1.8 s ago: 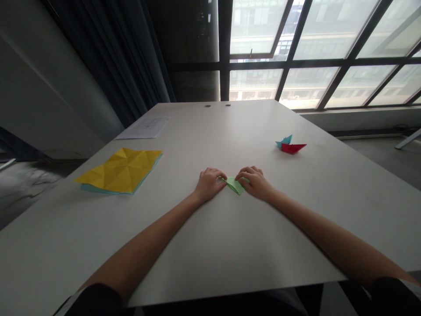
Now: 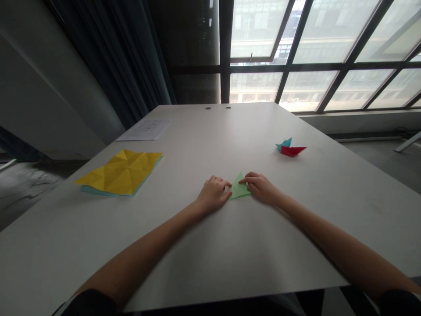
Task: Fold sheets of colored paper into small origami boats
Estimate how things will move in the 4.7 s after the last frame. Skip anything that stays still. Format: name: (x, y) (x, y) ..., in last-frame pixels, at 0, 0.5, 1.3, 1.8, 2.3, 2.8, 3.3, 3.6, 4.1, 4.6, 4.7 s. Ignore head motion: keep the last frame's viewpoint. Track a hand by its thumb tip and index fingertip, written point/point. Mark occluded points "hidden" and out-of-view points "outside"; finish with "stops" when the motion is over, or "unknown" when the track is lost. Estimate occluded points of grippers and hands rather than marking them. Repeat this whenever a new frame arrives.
light green origami paper: (239, 188) (239, 189) (238, 194) (234, 185) (237, 187) (233, 183) (228, 182) (235, 185) (239, 186) stops
left hand: (231, 191)/(232, 187) (235, 197)/(233, 186) (238, 190)/(236, 191) (237, 183)/(232, 178) (235, 187)/(234, 178) (236, 185)/(231, 172) (232, 186)/(233, 171) (232, 186)/(237, 172) (231, 187)/(232, 167) (229, 186)/(234, 179) (231, 185)/(234, 179)
right hand: (249, 183)/(238, 184) (245, 192)/(234, 182) (243, 190)/(238, 178) (238, 190)/(235, 179) (243, 188)/(236, 175) (240, 188)/(233, 179) (237, 194)/(229, 183) (242, 188)/(234, 174) (248, 184)/(243, 176) (244, 182)/(243, 176) (244, 182)/(242, 176)

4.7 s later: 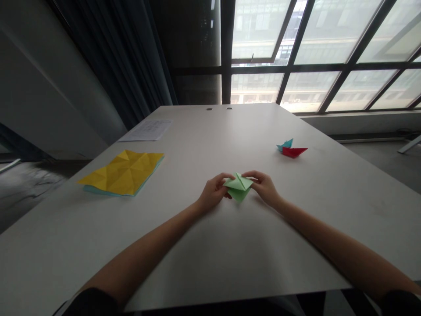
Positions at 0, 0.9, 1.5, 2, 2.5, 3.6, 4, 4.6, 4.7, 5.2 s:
left hand: (231, 185)/(234, 180) (234, 188)/(229, 173) (233, 183)/(231, 178) (229, 189)/(232, 175) (235, 195)/(237, 193) (236, 193)/(234, 178) (228, 188)/(229, 182) (230, 190)/(233, 192) (230, 190)/(233, 193) (230, 195)/(230, 194)
right hand: (244, 182)/(243, 177) (243, 183)/(243, 173) (241, 185)/(240, 173) (242, 184)/(238, 178) (242, 187)/(239, 185) (243, 188)/(237, 179) (244, 187)/(240, 180) (244, 195)/(239, 189) (244, 197)/(239, 190) (244, 191)/(241, 192)

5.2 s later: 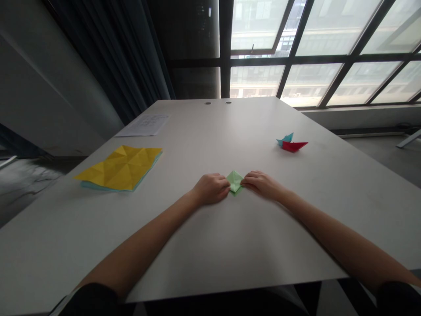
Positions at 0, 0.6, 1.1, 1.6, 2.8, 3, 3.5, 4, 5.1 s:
left hand: (229, 189)/(229, 189) (229, 182)/(232, 180) (227, 180)/(232, 181) (232, 187)/(237, 185) (229, 191)/(233, 186) (229, 191)/(234, 185) (226, 187)/(235, 179) (234, 182)/(234, 179) (226, 183)/(231, 183)
right hand: (244, 185)/(241, 186) (246, 184)/(242, 184) (245, 178)/(242, 176) (244, 180)/(237, 182) (246, 179)/(243, 178) (243, 179)/(244, 178) (244, 174)/(244, 173) (244, 178)/(239, 173) (244, 182)/(242, 180)

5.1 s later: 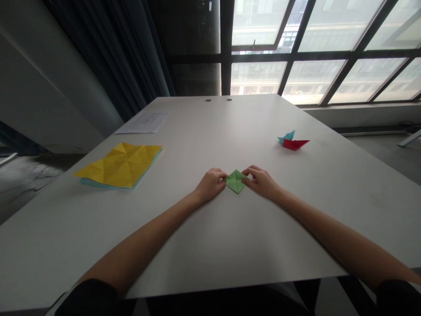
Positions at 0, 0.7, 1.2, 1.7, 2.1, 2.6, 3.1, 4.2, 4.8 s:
left hand: (226, 180)/(232, 180) (226, 182)/(231, 183) (227, 188)/(229, 189) (230, 192)/(235, 188) (227, 197)/(238, 192) (226, 200)/(239, 196) (226, 200)/(241, 197) (234, 189)/(237, 184) (232, 189)/(234, 183)
right hand: (244, 180)/(242, 178) (249, 180)/(244, 183) (249, 185)/(245, 188) (240, 186)/(236, 185) (242, 186)/(243, 187) (249, 187)/(246, 188) (252, 184)/(247, 186) (241, 195)/(237, 184) (239, 192)/(234, 182)

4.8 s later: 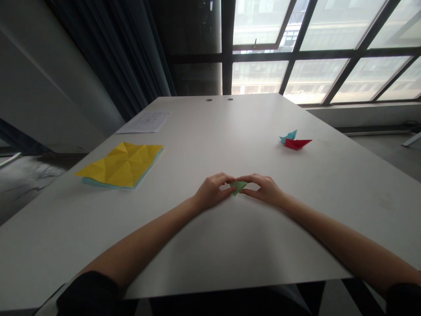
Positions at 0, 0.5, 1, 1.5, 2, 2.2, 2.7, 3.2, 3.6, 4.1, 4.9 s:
light green origami paper: (238, 187) (238, 183) (238, 181) (237, 181) (241, 179) (238, 176) (240, 178) (239, 179) (240, 180) (240, 178) (238, 182)
left hand: (235, 189)/(236, 183) (236, 190)/(233, 186) (235, 187)/(234, 186) (239, 185)/(230, 177) (241, 187)/(235, 174) (239, 182)/(231, 169) (238, 180)/(237, 176) (238, 186)/(237, 181) (239, 188)/(236, 179) (236, 185)/(232, 173) (237, 179)/(239, 178)
right hand: (242, 192)/(237, 181) (243, 192)/(244, 186) (246, 185)/(243, 184) (241, 181)/(241, 176) (244, 175)/(246, 176) (246, 176)/(246, 167) (247, 179)/(245, 178) (241, 183)/(241, 182) (241, 180)/(241, 179) (244, 176)/(243, 176) (243, 181)/(241, 180)

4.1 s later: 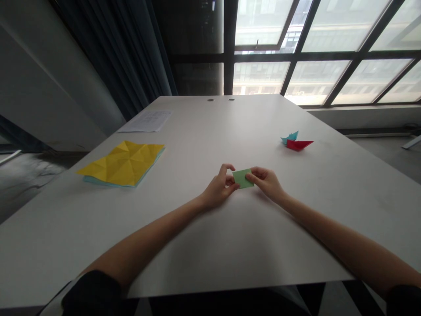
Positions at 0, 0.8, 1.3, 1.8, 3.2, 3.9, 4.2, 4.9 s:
left hand: (240, 186)/(235, 173) (240, 180)/(242, 179) (239, 178)/(240, 178) (238, 180)/(240, 177) (229, 179)/(235, 179) (236, 187)/(234, 184) (239, 186)/(235, 186) (240, 188)/(240, 181)
right hand: (247, 176)/(246, 176) (246, 181)/(244, 181) (248, 178)/(247, 178) (247, 179)/(246, 178) (256, 182)/(251, 182) (248, 184)/(246, 185) (247, 183)/(245, 181) (245, 185)/(241, 184)

